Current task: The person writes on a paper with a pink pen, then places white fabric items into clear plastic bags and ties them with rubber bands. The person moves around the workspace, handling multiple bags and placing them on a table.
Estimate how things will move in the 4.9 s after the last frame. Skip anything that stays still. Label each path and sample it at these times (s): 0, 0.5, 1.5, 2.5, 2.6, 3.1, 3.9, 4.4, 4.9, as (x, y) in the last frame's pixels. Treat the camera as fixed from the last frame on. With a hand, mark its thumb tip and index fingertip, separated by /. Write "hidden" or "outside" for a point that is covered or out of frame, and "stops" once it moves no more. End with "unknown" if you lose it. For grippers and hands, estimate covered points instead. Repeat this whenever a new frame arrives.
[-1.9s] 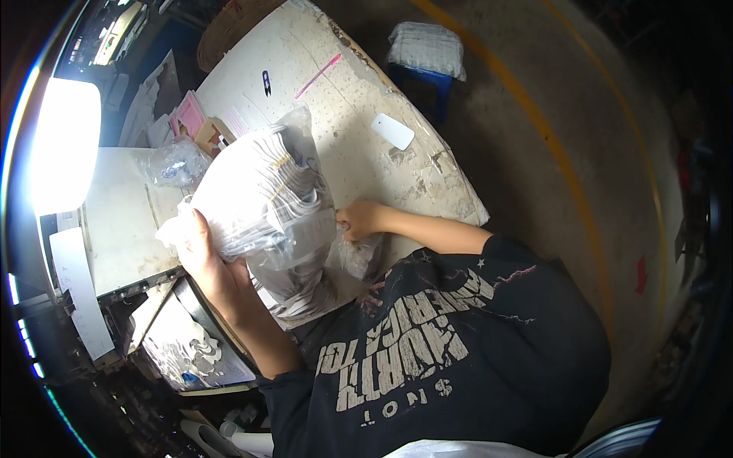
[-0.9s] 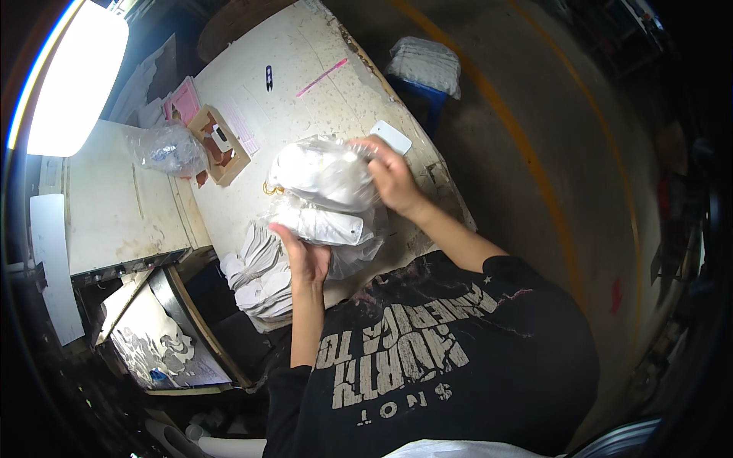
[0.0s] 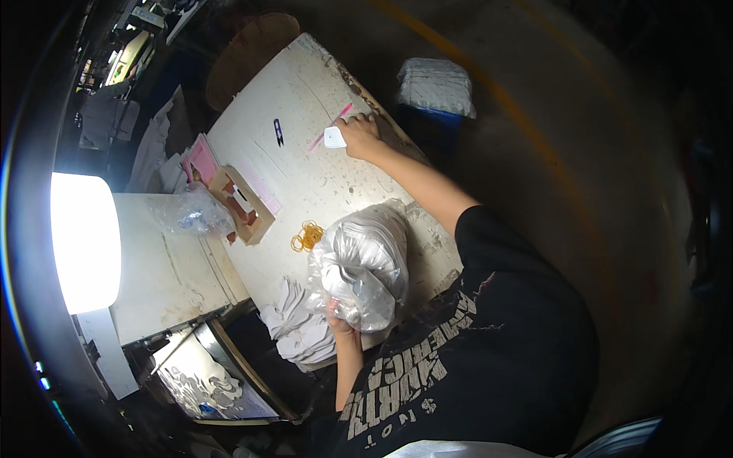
large clear bag of white fabric pieces: (369, 250) (372, 254) (567, 320) (662, 361) (661, 370) (651, 401) hidden hidden hidden
small clear bag of white fabric pieces: (349, 289) (350, 284) hidden hidden hidden hidden hidden hidden outside
white rounded card: (336, 137) (370, 150) hidden hidden hidden (601, 433) (585, 455) hidden hidden
pink pen: (330, 127) (355, 140) (528, 369) (541, 398) (555, 398) (605, 434) (586, 457) outside outside
left hand: (333, 301)/(334, 279) (326, 297)/(332, 276) (560, 259)/(554, 251) (661, 333)/(657, 327) (661, 343)/(657, 337) (660, 370)/(656, 365) (643, 410)/(641, 406) (618, 444)/(618, 439) outside
right hand: (350, 145)/(345, 127) (379, 156)/(375, 142) (512, 364)/(506, 364) (533, 387)/(530, 384) (548, 387)/(545, 386) (599, 427)/(598, 426) (583, 451)/(582, 450) outside outside

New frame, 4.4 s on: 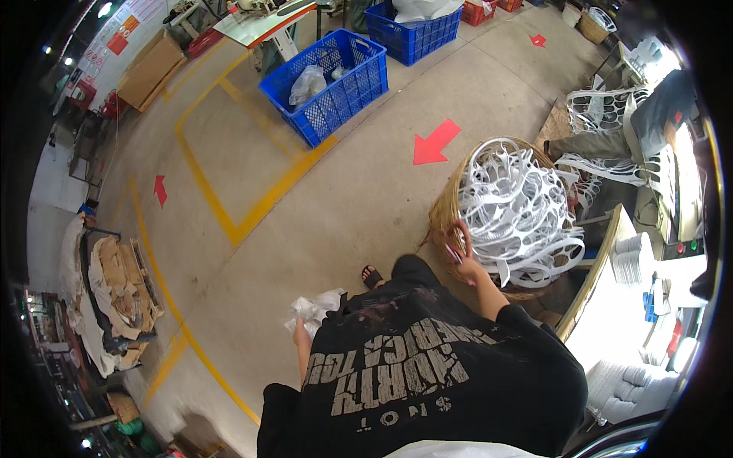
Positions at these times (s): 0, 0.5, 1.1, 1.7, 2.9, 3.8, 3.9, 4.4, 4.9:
large clear bag of white fabric pieces: (321, 309) (281, 140) (298, 43) (321, 55) hidden hidden hidden hidden hidden
small clear bag of white fabric pieces: hidden (263, 180) (281, 62) hidden hidden hidden hidden hidden hidden
pink pen: (452, 253) (425, 216) (418, 194) (382, 210) (506, 438) outside outside outside outside
left hand: (307, 313)/(309, 313) (253, 156)/(261, 162) (269, 50)/(269, 65) (388, 114)/(392, 120) (506, 451)/(509, 445) outside outside (569, 448)/(568, 445) outside
right hand: (457, 265)/(456, 258) (429, 228)/(427, 234) (410, 201)/(412, 207) (367, 211)/(366, 214) (498, 429)/(499, 432) outside outside outside outside

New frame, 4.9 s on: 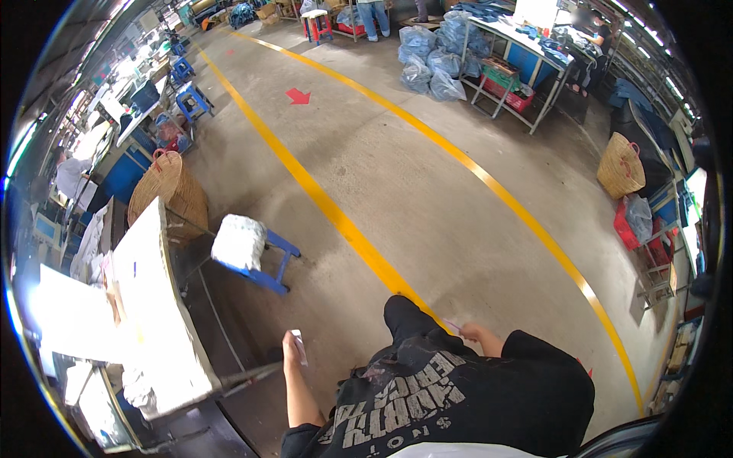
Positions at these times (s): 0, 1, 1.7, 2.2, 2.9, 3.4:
white rounded card: (299, 347) (230, 200) (192, 148) (178, 125) (156, 102) (144, 88)
pink pen: (454, 326) (321, 155) (250, 86) (248, 99) (172, 74) (127, 91)
left hand: (290, 332)/(297, 336) (227, 192)/(225, 197) (217, 161)/(219, 165) (173, 125)/(173, 126) (140, 87)/(141, 86) (143, 88)/(143, 89)
right hand: (459, 333)/(463, 339) (323, 157)/(327, 161) (253, 86)/(256, 88) (248, 101)/(250, 101) (173, 76)/(175, 78) (126, 92)/(126, 93)

